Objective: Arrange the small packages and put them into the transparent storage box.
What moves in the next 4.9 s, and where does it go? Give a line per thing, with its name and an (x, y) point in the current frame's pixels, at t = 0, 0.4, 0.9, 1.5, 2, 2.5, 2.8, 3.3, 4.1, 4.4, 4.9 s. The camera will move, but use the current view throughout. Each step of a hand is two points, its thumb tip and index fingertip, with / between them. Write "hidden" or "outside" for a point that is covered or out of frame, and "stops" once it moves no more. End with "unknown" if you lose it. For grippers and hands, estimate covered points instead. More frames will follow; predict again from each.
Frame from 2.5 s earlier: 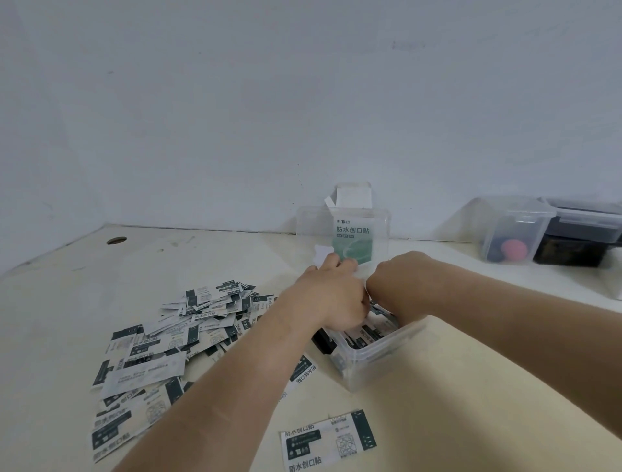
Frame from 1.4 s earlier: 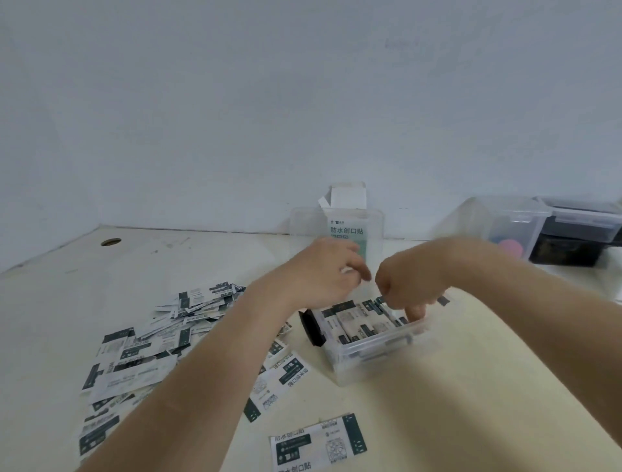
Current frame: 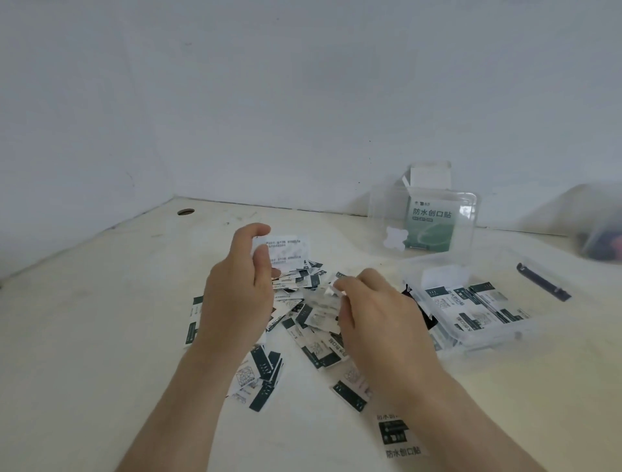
stack of white and green bandage packets: (282, 253) (318, 272) (313, 282) (303, 300) (333, 312) (347, 302) (348, 300) (362, 289) (357, 291) (367, 294) (359, 289)
left hand: (261, 245)/(274, 230) (292, 259)/(306, 254) (318, 286)/(319, 256) (312, 278)/(303, 269) (268, 293)/(264, 281) (269, 311)/(276, 290) (282, 269)/(281, 269) (309, 282)/(310, 275) (335, 302)/(324, 280) (320, 268)/(317, 259) (330, 259)/(325, 252)
right hand: (349, 318)/(336, 300) (361, 271)/(347, 243) (346, 293)/(326, 265) (324, 308)/(298, 309) (323, 312)/(314, 292) (340, 305)/(324, 289) (332, 298)/(325, 291) (345, 291)/(343, 284) (368, 264)/(338, 271) (363, 274)/(343, 277) (339, 284)/(328, 276)

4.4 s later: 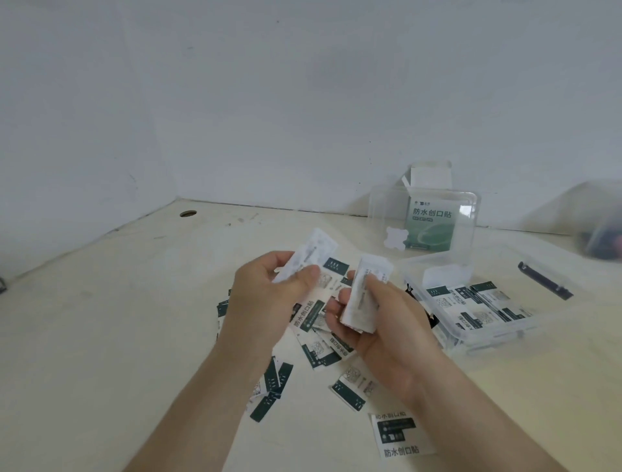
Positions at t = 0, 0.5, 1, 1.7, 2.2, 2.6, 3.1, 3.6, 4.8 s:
stack of white and green bandage packets: (365, 294) (358, 288) (357, 283) (357, 294) (360, 285) (360, 280) (343, 312) (333, 313) (330, 323)
left hand: (319, 268)/(315, 259) (329, 259)/(323, 252) (359, 264)/(353, 298) (365, 324)/(341, 309) (355, 283)/(355, 291) (371, 325)/(356, 360) (342, 263)/(351, 271) (331, 265)/(318, 298) (326, 246)/(328, 264)
right hand: (361, 274)/(342, 277) (338, 284)/(327, 276) (350, 289)/(331, 295) (362, 259)/(325, 290) (359, 268)/(330, 275) (362, 258)/(332, 274) (325, 288)/(311, 312) (321, 297)/(309, 303) (315, 293)/(306, 313)

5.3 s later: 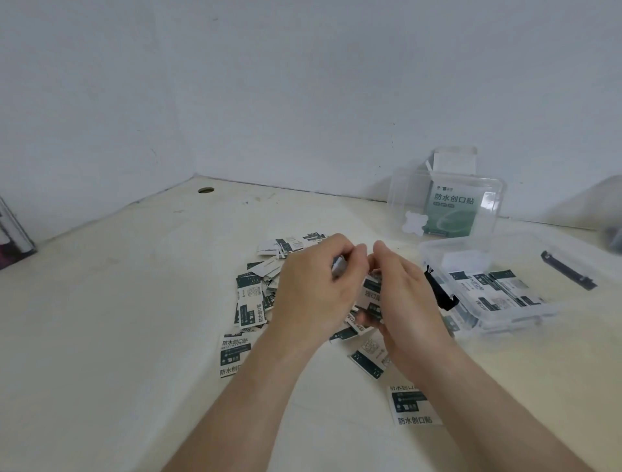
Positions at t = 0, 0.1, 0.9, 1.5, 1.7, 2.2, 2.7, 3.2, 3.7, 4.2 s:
stack of white and green bandage packets: (362, 290) (366, 289) (433, 243) (502, 235) (488, 257) (467, 296) (459, 297) (463, 295) hidden hidden
stack of white and green bandage packets: hidden hidden hidden hidden hidden hidden hidden hidden (331, 286) (319, 249)
left hand: (363, 243)/(354, 271) (366, 247)/(363, 268) (424, 169)/(425, 222) (490, 171)/(490, 215) (447, 216)/(450, 218) (430, 245)/(445, 252) (419, 251)/(438, 251) (409, 251)/(430, 240) (323, 291)/(298, 251) (314, 244)/(327, 235)
right hand: (375, 243)/(351, 272) (377, 244)/(360, 268) (438, 233)/(410, 247) (485, 245)/(504, 242) (469, 268)/(488, 262) (435, 280)/(456, 283) (453, 283)/(451, 284) (460, 262)/(454, 269) (340, 284)/(330, 272) (331, 263)/(334, 242)

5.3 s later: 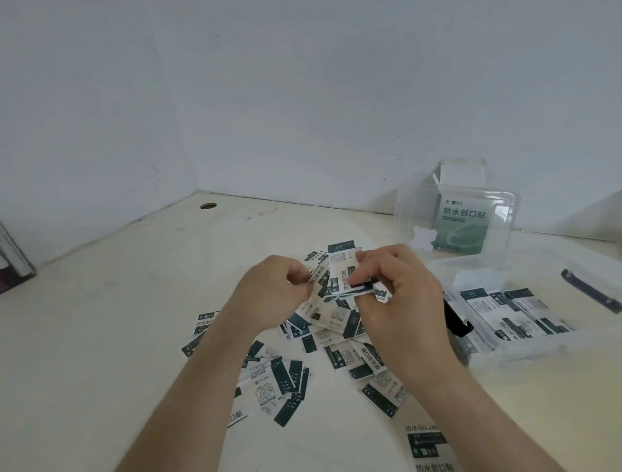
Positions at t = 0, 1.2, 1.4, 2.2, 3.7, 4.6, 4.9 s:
stack of white and green bandage packets: (345, 272) (332, 282) (339, 284) (361, 283) (360, 277) (351, 279) (361, 281)
left hand: (314, 281)/(317, 285) (332, 274)/(335, 247) (340, 265)/(346, 239) (319, 257)/(316, 265) (353, 283)/(349, 227) (358, 267)/(362, 237) (352, 248)/(358, 221)
right hand: (360, 289)/(348, 284) (339, 277)/(338, 263) (348, 282)/(341, 259) (346, 282)/(357, 288) (359, 271)/(353, 270) (352, 258)/(324, 271) (354, 262)/(337, 269)

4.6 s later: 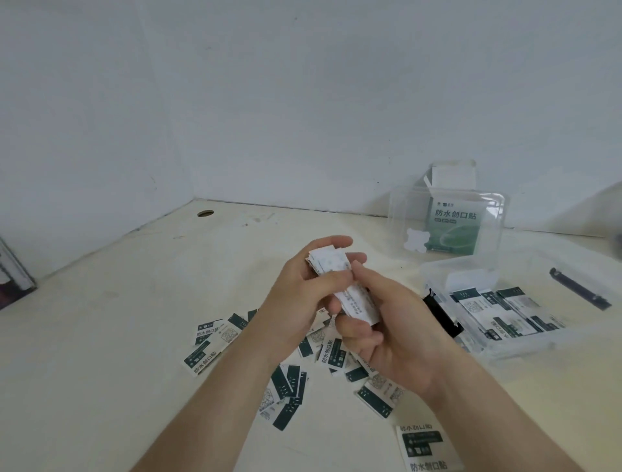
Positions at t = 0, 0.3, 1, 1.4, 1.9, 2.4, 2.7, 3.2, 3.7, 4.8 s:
stack of white and green bandage packets: (344, 284) (352, 287) (361, 276) (430, 260) (495, 258) (531, 242) (522, 257) (507, 285) (491, 309) (486, 311)
left hand: (350, 273)/(354, 243) (342, 256)/(349, 229) (351, 201)/(348, 238) (401, 185)/(385, 239) (471, 197)/(474, 237) (535, 202)/(523, 211) (510, 233)/(510, 234) (465, 255)/(479, 268) (437, 302)/(464, 287) (390, 276)/(435, 266)
right hand: (344, 265)/(318, 278) (345, 269)/(329, 276) (360, 263)/(357, 271) (470, 239)/(441, 247) (509, 249)/(494, 240) (544, 246)/(553, 240) (508, 280)/(538, 266) (489, 296)/(505, 281) (470, 312)/(489, 294) (478, 250)/(476, 260)

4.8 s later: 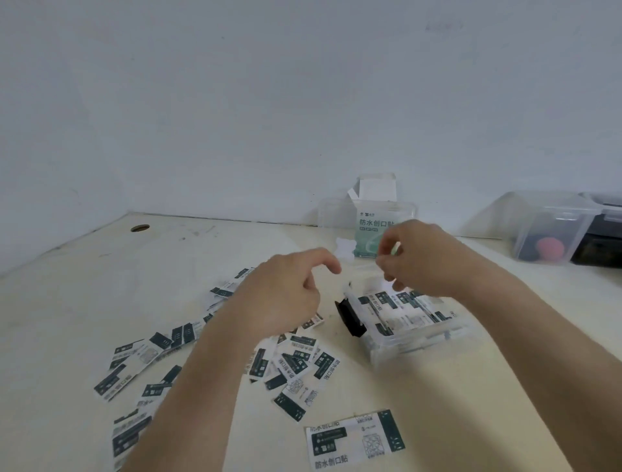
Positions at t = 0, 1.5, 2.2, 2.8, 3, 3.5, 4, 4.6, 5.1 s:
stack of white and green bandage packets: hidden (263, 314) (232, 297) (265, 305) (284, 298) (263, 309) (271, 300) (260, 313) (276, 306)
left hand: (304, 284)/(344, 273) (262, 340)/(255, 290) (236, 286)/(238, 262) (271, 284)/(271, 274) (218, 298)/(224, 268) (256, 294)/(264, 256) (267, 304)/(275, 244) (266, 281)/(271, 269) (299, 359)/(286, 241)
right hand: (382, 255)/(380, 265) (286, 321)/(286, 271) (289, 303)/(278, 304) (256, 304)/(245, 296) (279, 304)/(270, 297) (271, 287)/(242, 310) (275, 280)/(248, 294) (244, 306)/(250, 319) (266, 288)/(256, 303)

